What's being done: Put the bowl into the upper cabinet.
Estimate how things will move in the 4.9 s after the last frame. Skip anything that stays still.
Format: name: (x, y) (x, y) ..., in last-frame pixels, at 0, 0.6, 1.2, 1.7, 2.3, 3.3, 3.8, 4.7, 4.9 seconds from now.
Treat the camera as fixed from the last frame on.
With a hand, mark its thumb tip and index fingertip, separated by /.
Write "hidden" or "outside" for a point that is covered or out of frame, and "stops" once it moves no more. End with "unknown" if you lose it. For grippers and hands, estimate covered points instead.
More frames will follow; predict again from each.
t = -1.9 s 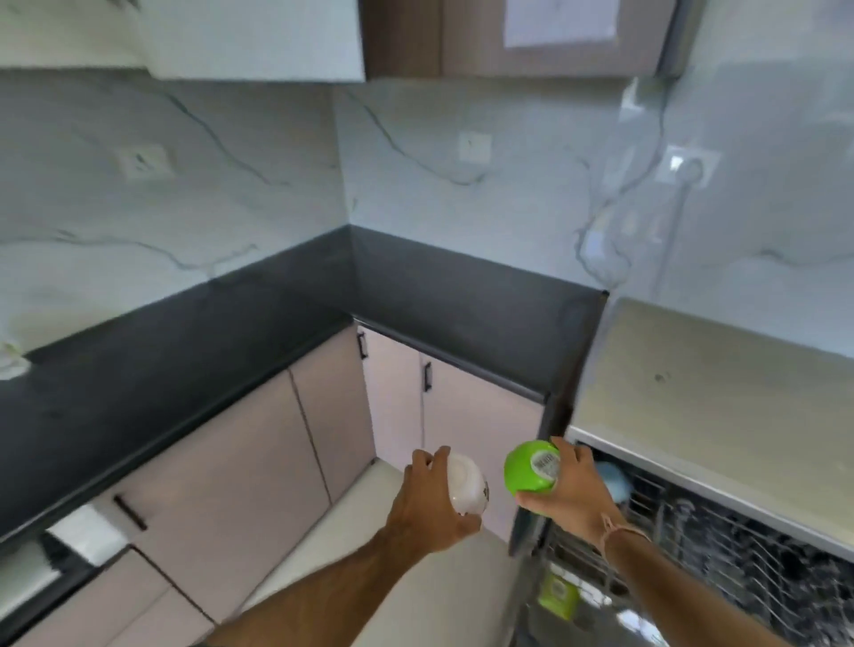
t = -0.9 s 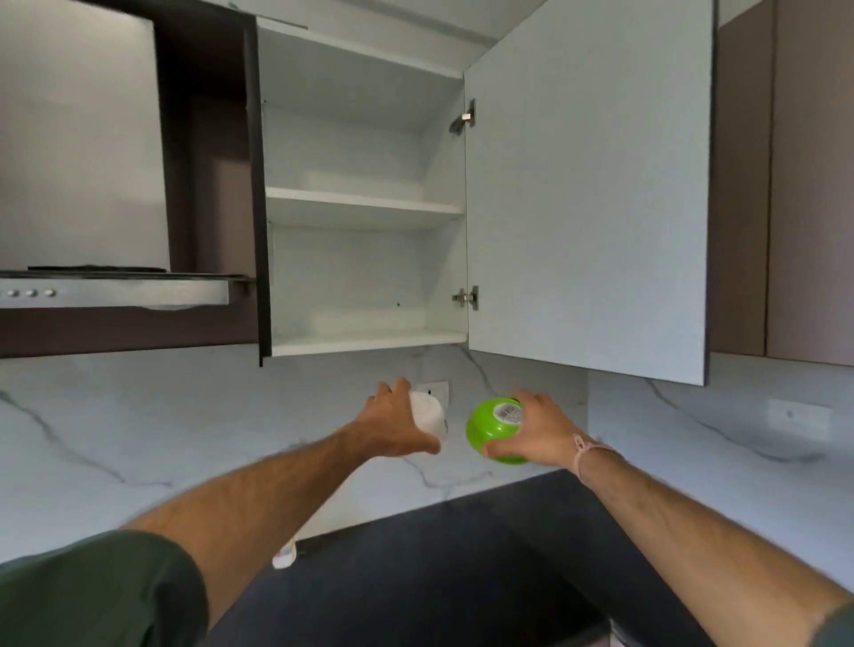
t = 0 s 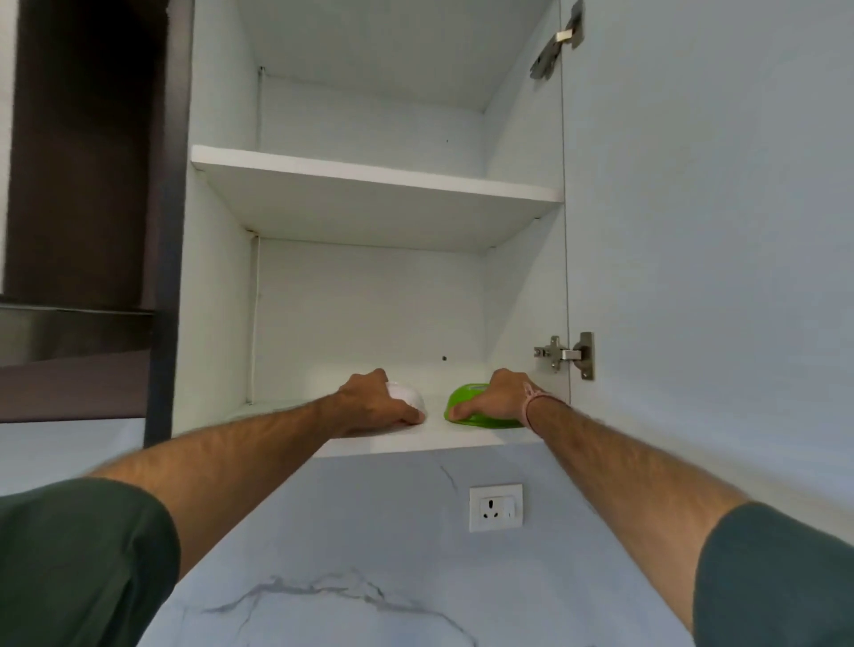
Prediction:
white patterned bowl: (402, 403) (425, 389) (423, 390) (412, 394) stops
round green bowl: (478, 406) (461, 390) (462, 390) (471, 388) stops
left hand: (427, 415)/(391, 391) (442, 397)/(411, 373) (436, 400)/(401, 360) (397, 410)/(375, 416) outside unknown
right hand: (448, 415)/(490, 390) (450, 385)/(472, 367) (455, 400)/(485, 361) (498, 423)/(506, 421) outside unknown

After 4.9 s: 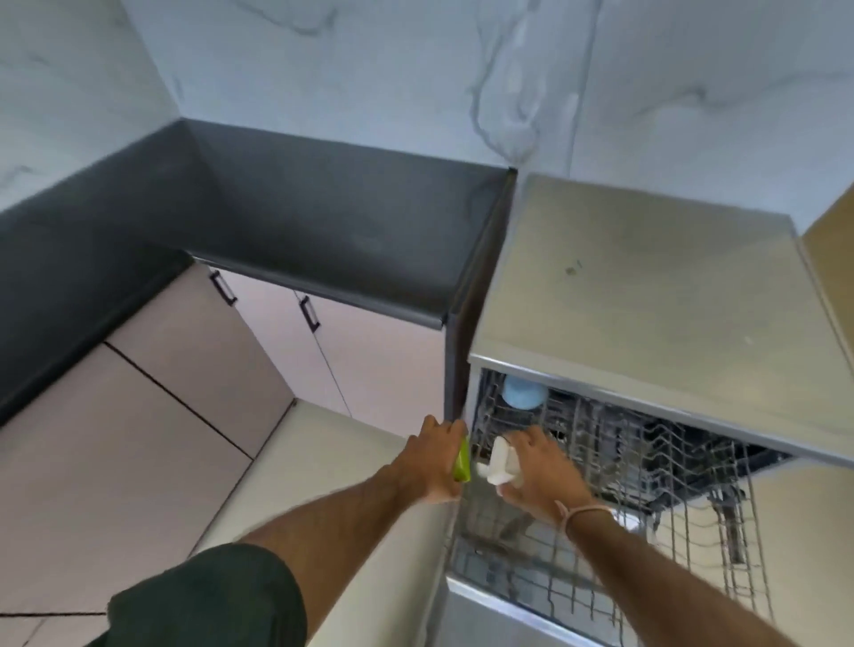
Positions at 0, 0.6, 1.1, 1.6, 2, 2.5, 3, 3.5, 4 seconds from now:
small green square bowl: (460, 460) (58, 328) outside outside outside outside outside outside outside
small white square bowl: (503, 462) (46, 315) outside outside outside outside outside outside outside
left hand: (463, 492)/(466, 433) (17, 381)/(17, 302) outside outside outside outside outside outside outside
right hand: (497, 487)/(502, 434) (42, 361)/(53, 288) outside outside outside outside outside outside outside

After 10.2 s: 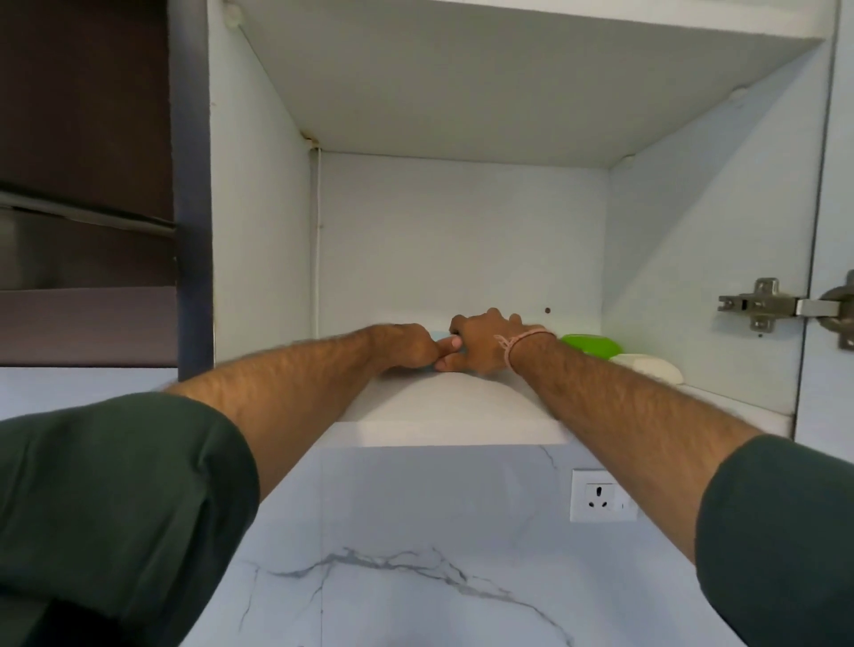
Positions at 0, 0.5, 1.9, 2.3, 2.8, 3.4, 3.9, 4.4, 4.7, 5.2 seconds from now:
upper cabinet door: (830, 240) (830, 240) (830, 240) outside outside outside (574, 41) (560, 104) (571, 109) outside
left hand: (463, 336)/(425, 356) (477, 361)/(427, 341) unknown

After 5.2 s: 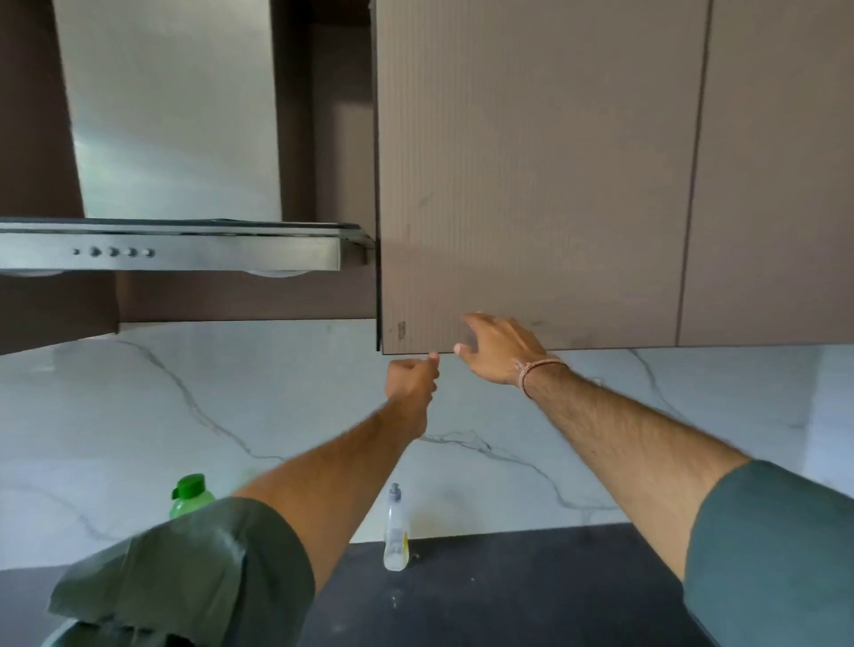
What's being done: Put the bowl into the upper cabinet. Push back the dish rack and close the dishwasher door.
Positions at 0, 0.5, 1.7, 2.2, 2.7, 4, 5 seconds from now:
left hand: (433, 355)/(432, 367) (563, 406)/(552, 371) unknown
right hand: (456, 346)/(467, 320) (575, 438)/(598, 400) unknown

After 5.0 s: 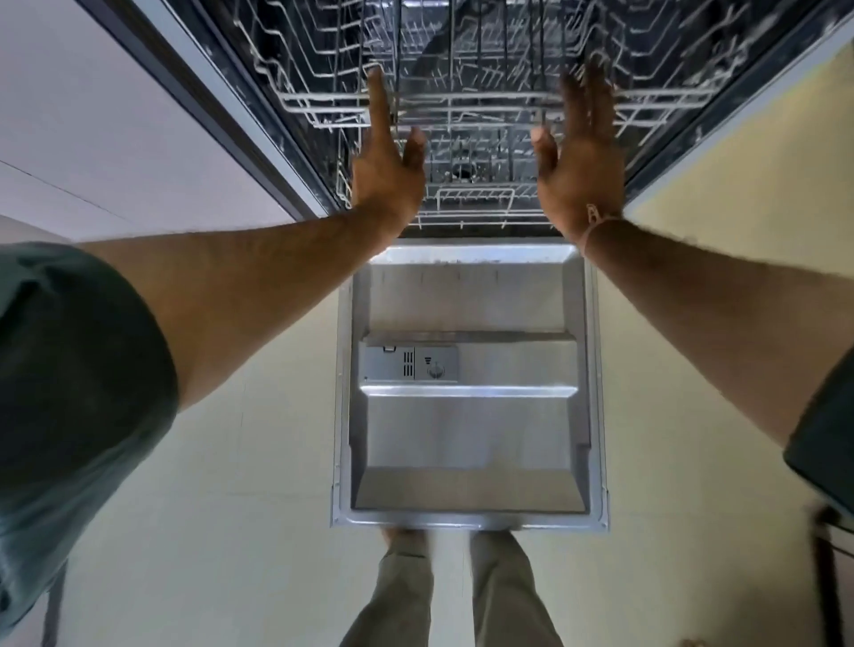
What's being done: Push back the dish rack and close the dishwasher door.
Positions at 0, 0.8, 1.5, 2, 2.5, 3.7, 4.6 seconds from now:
upper wire dish rack: (487, 53) hidden hidden hidden hidden (516, 54) hidden
steel dishwasher door: (470, 387) (470, 387) (469, 409) (471, 410) (476, 399) (511, 353) (515, 165)
left hand: (423, 126)/(370, 73) (435, 496)/(436, 501) (451, 543)/(450, 524) (450, 556)/(451, 536) (459, 587)/(458, 565) (468, 509)/(451, 469) (487, 26)/(473, 75)
right hand: (547, 124)/(572, 73) (497, 519)/(495, 512) (501, 525)/(483, 510) (495, 534)/(482, 523) (520, 567)/(491, 551) (615, 492)/(557, 474) outside/(599, 80)

